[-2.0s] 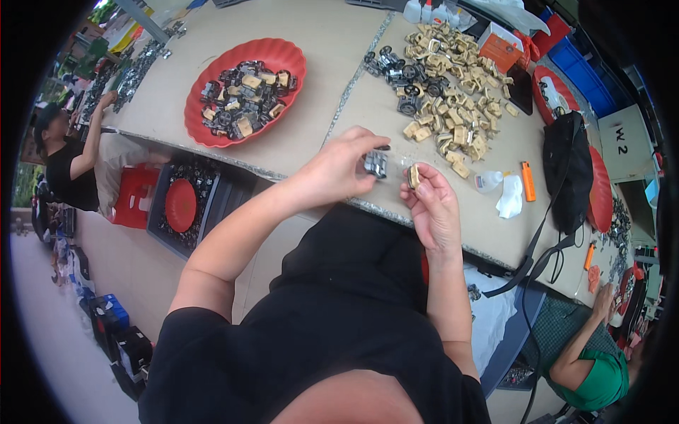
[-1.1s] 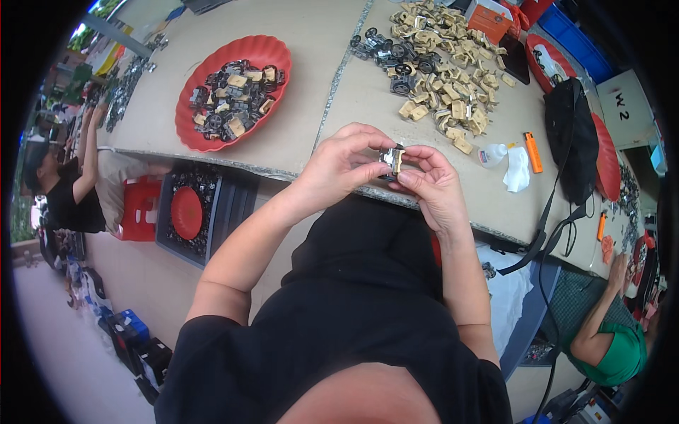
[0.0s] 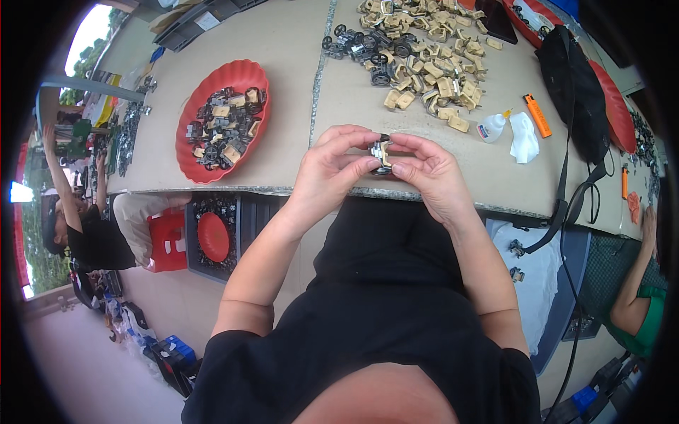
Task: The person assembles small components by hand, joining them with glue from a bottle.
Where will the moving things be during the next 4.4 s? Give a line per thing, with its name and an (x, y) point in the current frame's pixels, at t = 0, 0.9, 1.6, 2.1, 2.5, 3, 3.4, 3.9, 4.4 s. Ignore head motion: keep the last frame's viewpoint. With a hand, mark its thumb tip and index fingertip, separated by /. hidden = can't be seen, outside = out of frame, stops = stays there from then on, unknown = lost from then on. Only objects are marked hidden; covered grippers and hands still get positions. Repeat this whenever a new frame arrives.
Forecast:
dark metal toy car chassis: (379, 154) (379, 155) (384, 175) (387, 180) (388, 180) (389, 182) (391, 179) (395, 168) (410, 150)
tan plastic toy car seat: (385, 154) (384, 154) (387, 168) (389, 174) (388, 174) (390, 177) (392, 173) (395, 159) (415, 154)
left hand: (376, 162)/(381, 139) (380, 167)/(378, 149) (375, 187)/(385, 157) (378, 191)/(381, 170) (378, 190)/(384, 172) (381, 193)/(386, 174) (381, 189)/(387, 170) (373, 172)/(381, 163) (400, 169)/(399, 134)
right hand: (398, 165)/(395, 139) (384, 179)/(385, 155) (394, 187)/(394, 164) (396, 192)/(395, 171) (398, 191)/(398, 171) (398, 192)/(400, 173) (399, 189)/(399, 171) (404, 160)/(403, 139) (422, 159)/(422, 136)

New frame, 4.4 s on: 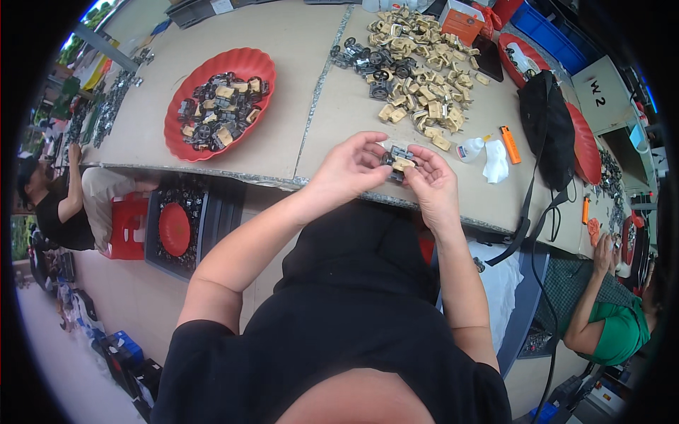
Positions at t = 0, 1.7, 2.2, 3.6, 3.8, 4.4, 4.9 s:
tan plastic toy car seat: (402, 164) (393, 177) (390, 171) (394, 170) (396, 168) stops
right hand: (407, 170)/(410, 150) (399, 186)/(406, 166) (402, 179)/(413, 167) (400, 181)/(409, 159) (401, 178)/(409, 159) (441, 222)/(456, 178) (497, 188)/(489, 134)

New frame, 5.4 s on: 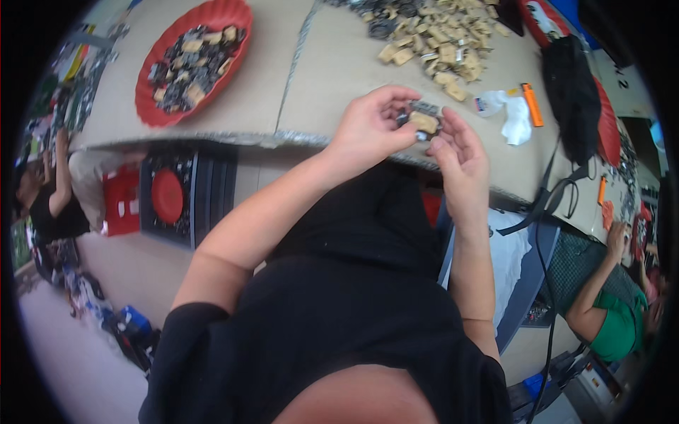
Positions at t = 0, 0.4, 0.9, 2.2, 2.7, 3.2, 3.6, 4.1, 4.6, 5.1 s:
dark metal toy car chassis: (421, 117) (412, 119) (412, 119) (402, 113) (419, 115) (410, 116) (395, 112) (413, 115) (407, 110) (414, 125)
tan plastic toy car seat: (423, 122) (415, 123) (414, 125) (401, 118) (419, 122) (412, 124) (394, 119) (413, 123) (410, 116) (414, 117)
left hand: (415, 128)/(417, 99) (409, 130)/(415, 104) (411, 133)/(412, 105) (394, 129)/(396, 100) (418, 128)/(417, 101) (410, 127)/(410, 103) (394, 127)/(394, 99) (408, 131)/(411, 101) (407, 124)/(407, 95) (413, 92)/(407, 121)
right hand: (440, 136)/(446, 111) (420, 129)/(424, 109) (418, 132)/(423, 112) (405, 127)/(412, 106) (416, 130)/(422, 112) (416, 131)/(423, 110) (398, 130)/(406, 110) (415, 128)/(419, 111) (416, 122)/(423, 103) (441, 110)/(421, 123)

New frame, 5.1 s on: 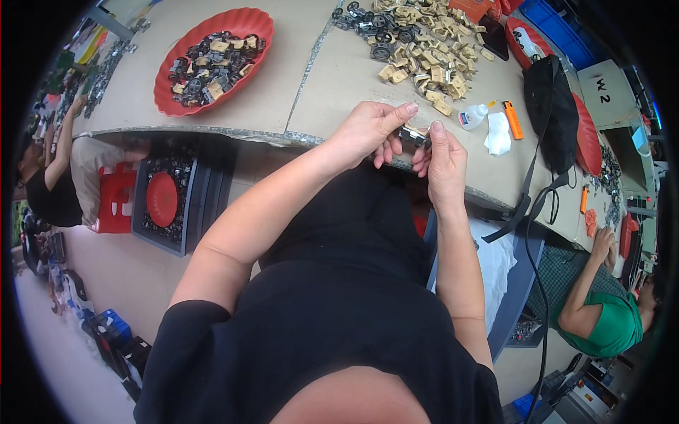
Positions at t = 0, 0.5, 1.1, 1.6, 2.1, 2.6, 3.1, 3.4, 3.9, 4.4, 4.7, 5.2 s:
dark metal toy car chassis: (414, 138) (410, 134) (415, 139) (407, 138) (400, 134) (190, 66) hidden hidden hidden hidden hidden hidden
small white glue bottle: (473, 116) (473, 116) (473, 116) (473, 116) (473, 116) (473, 116) (473, 116) (474, 121) (473, 121) (442, 117) (418, 107) (428, 105)
tan plastic toy car seat: (386, 72) (386, 72) (386, 72) (386, 72) (386, 72) (386, 72) (384, 78) (362, 86) (363, 85) (364, 84) (387, 114) (376, 106)
left hand: (416, 107)/(408, 134) (408, 141)/(412, 125) (413, 116)/(410, 136) (406, 139)/(411, 129) (405, 149)/(411, 124) (203, 62)/(192, 47) (383, 86)/(384, 67) (347, 87)/(366, 74) (353, 97)/(358, 82) (356, 94)/(357, 92) (377, 111)/(381, 111) (372, 110)/(379, 101)
right hand: (439, 125)/(420, 137) (416, 141)/(420, 125) (436, 133)/(419, 133) (413, 145)/(417, 132) (415, 143)/(423, 130) (450, 152)/(449, 143) (480, 140)/(499, 131) (467, 126)/(486, 117) (469, 123)/(481, 116) (446, 119)/(447, 106) (431, 106)/(424, 97) (436, 107)/(432, 99)

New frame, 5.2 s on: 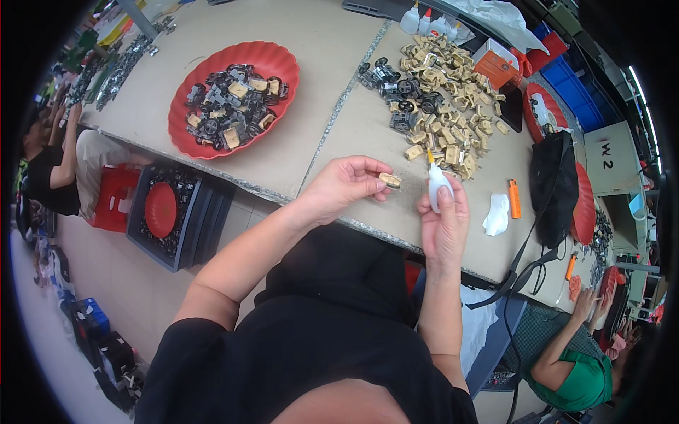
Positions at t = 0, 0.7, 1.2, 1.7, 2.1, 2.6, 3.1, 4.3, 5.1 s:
small white glue bottle: (439, 189) (450, 196) (443, 204) stops
right hand: (446, 190)/(444, 178) (451, 197)/(456, 185) (440, 207)/(450, 194) (436, 205)/(447, 195) stops

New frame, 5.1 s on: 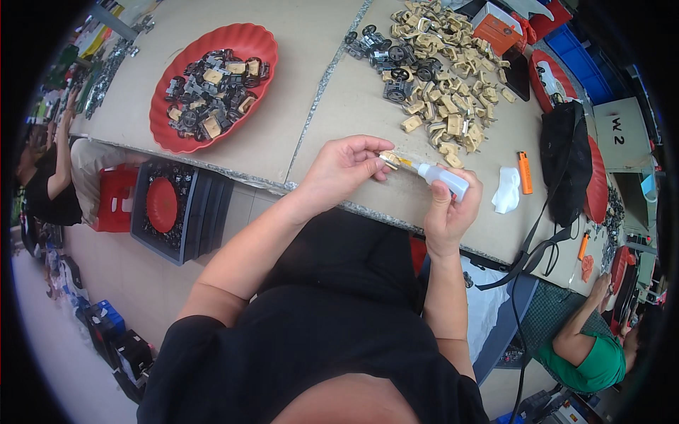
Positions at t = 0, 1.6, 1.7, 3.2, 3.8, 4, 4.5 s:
small white glue bottle: (446, 180) (491, 177) stops
tan plastic toy car seat: (389, 160) (436, 178) (437, 179) (436, 178) (416, 179) (411, 183) (401, 181)
dark metal toy car chassis: (396, 92) (396, 92) (396, 92) (335, 95) (375, 152) (401, 178) (395, 177)
left hand: (385, 163)/(394, 149) (426, 177)/(438, 167) (428, 177)/(440, 168) (337, 113)/(343, 93) (364, 158)/(378, 136) (391, 190)/(405, 165) (392, 195)/(403, 167)
right hand: (436, 182)/(453, 173) (451, 188)/(428, 169) (452, 189)/(426, 170) (451, 191)/(436, 163) (423, 195)/(421, 165) (415, 199)/(419, 168) (405, 200)/(411, 172)

